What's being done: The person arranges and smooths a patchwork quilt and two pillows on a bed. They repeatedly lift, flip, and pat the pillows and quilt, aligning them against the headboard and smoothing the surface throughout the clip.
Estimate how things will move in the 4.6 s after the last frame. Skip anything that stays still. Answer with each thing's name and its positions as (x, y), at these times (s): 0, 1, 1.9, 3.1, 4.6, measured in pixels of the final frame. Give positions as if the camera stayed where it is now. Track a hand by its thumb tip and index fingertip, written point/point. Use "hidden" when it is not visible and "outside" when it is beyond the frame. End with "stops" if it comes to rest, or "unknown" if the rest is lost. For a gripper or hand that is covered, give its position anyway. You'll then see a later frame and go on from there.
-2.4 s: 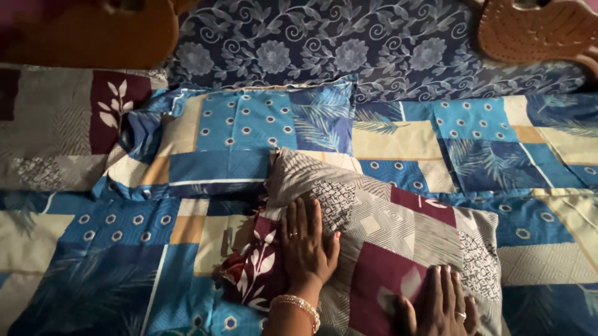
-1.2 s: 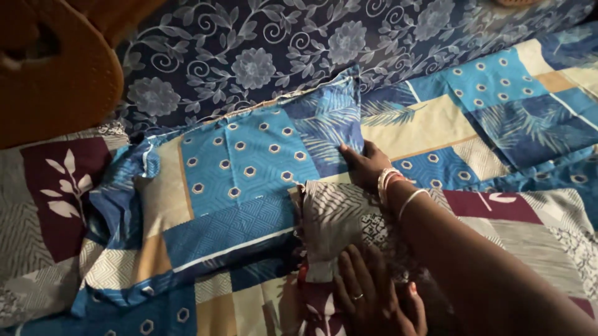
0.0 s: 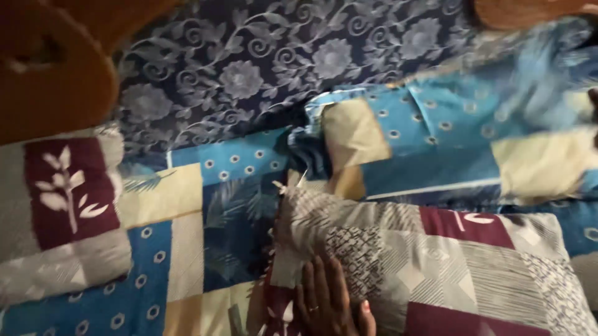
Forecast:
grey and maroon leaf-print pillow: (425, 285) (422, 288) (426, 270) (433, 263) (370, 322)
blue patchwork pillow with ruffled edge: (448, 140) (486, 148) outside outside (556, 130)
left hand: (363, 297)/(334, 259) (427, 235)/(396, 210) (404, 244)/(397, 217) (404, 235)/(398, 209) (265, 310)/(235, 286)
right hand: (530, 91)/(557, 91) (473, 160)/(475, 195) outside (549, 110)/(597, 91) (496, 306)/(532, 303)

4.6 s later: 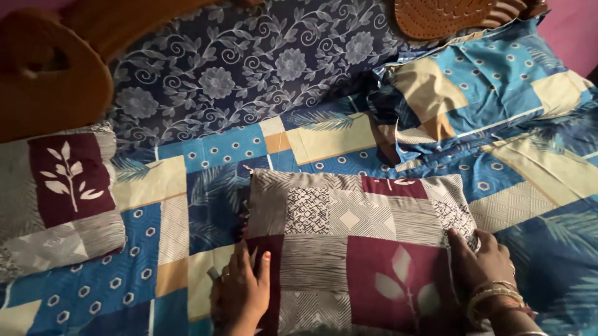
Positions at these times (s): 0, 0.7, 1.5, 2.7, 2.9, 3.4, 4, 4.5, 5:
grey and maroon leaf-print pillow: (355, 257) (356, 257) (359, 254) (359, 252) (359, 251) (359, 249) (359, 248) (361, 256) (369, 255)
left hand: (268, 256)/(242, 240) (258, 249)/(244, 250) (299, 220)/(279, 211) (310, 222)/(283, 208) (310, 223)/(283, 208) (309, 221)/(283, 207) (309, 220)/(284, 205) (305, 216)/(268, 199) (241, 215)/(240, 214)
right hand: (452, 232)/(482, 231) (462, 223)/(483, 239) (461, 220)/(488, 233) (424, 219)/(444, 194) (418, 223)/(437, 199) (433, 217)/(452, 203) (419, 220)/(434, 195) (451, 223)/(476, 218) (517, 226)/(503, 229)

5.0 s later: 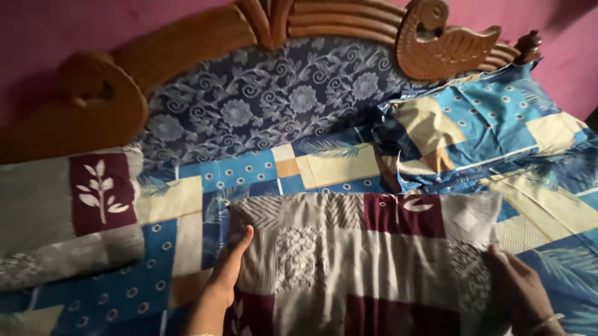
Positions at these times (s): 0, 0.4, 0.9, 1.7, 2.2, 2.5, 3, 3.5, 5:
grey and maroon leaf-print pillow: (360, 271) (355, 304) (365, 204) (355, 281) (357, 286) (364, 275) (374, 271) (378, 292) (228, 205)
left hand: (250, 230)/(247, 230) (222, 232)/(220, 226) (209, 207)/(218, 194) (325, 303)/(308, 258) (270, 254)/(260, 259) (266, 242)/(266, 241) (233, 200)/(233, 193) (187, 187)/(204, 196) (147, 205)/(123, 214)
right hand: (490, 250)/(480, 253) (521, 265)/(511, 270) (525, 204)/(527, 199) (378, 309)/(387, 267) (455, 259)/(469, 269) (473, 266)/(468, 268) (529, 241)/(522, 230) (587, 205)/(564, 214) (296, 190)/(319, 173)

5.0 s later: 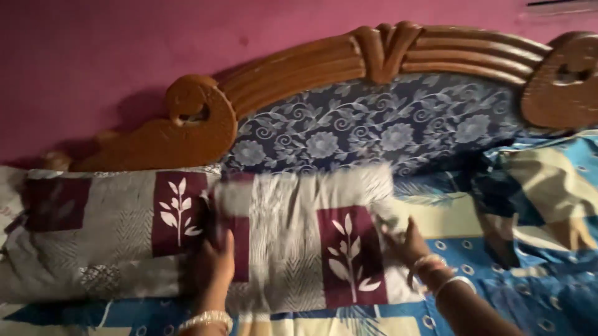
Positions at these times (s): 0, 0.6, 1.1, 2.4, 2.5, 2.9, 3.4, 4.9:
grey and maroon leaf-print pillow: (308, 243) (305, 240) (289, 227) (288, 222) (284, 220) (287, 222) (285, 232) (298, 222)
blue patchwork pillow with flat border: (561, 313) hidden hidden hidden hidden hidden hidden outside
left hand: (230, 233)/(205, 238) (233, 222)/(222, 222) (219, 212)/(199, 220) (245, 197)/(216, 183) (251, 209)/(226, 193) (286, 218)/(266, 200) (261, 245)/(230, 227) outside
right hand: (383, 234)/(410, 217) (365, 208)/(376, 211) (349, 220)/(356, 209) (311, 195)/(334, 171) (312, 215)/(340, 189) (299, 244)/(316, 212) (350, 250)/(377, 233) outside

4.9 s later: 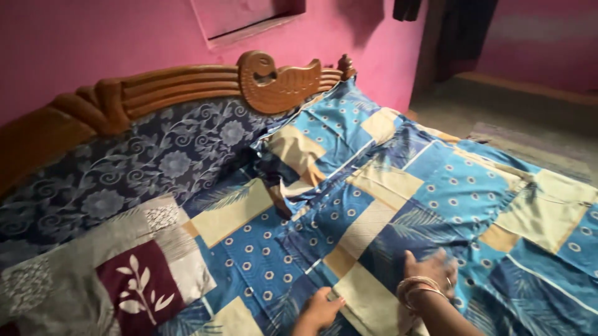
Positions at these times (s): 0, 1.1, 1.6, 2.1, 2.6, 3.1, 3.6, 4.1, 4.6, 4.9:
blue patchwork pillow with flat border: (411, 215) (317, 280) (290, 295) (309, 286) (294, 260) (296, 299) (285, 291) (285, 291) (279, 291) (274, 285)
left hand: (343, 299)/(328, 289) (206, 322)/(198, 332) outside (224, 320)/(208, 310) outside outside outside outside unknown
right hand: (407, 251)/(445, 250) outside (374, 259)/(399, 244) (366, 247)/(381, 249) (400, 220)/(381, 226) (400, 265)/(404, 266) (309, 293)/(322, 261) (304, 315)/(309, 276) (309, 311)/(312, 276) (283, 314)/(279, 287)

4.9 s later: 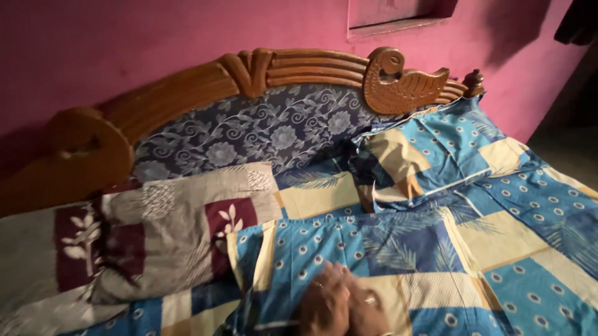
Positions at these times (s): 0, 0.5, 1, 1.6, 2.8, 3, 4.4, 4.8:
blue patchwork pillow with flat border: (355, 280) (350, 264) (344, 247) (344, 264) (372, 270) (373, 271) (362, 276) (373, 278)
left hand: (321, 286)/(314, 267) (308, 276)/(291, 251) (318, 237)/(296, 220) (294, 257)/(269, 249) (246, 257)/(232, 254) (262, 273)/(235, 256) (246, 234)/(245, 233) (250, 238)/(241, 231)
right hand: (358, 312)/(357, 284) (369, 261)/(374, 239) (386, 222)/(403, 211) (435, 290)/(446, 278) (343, 296)/(364, 269) (345, 301)/(363, 269) unknown

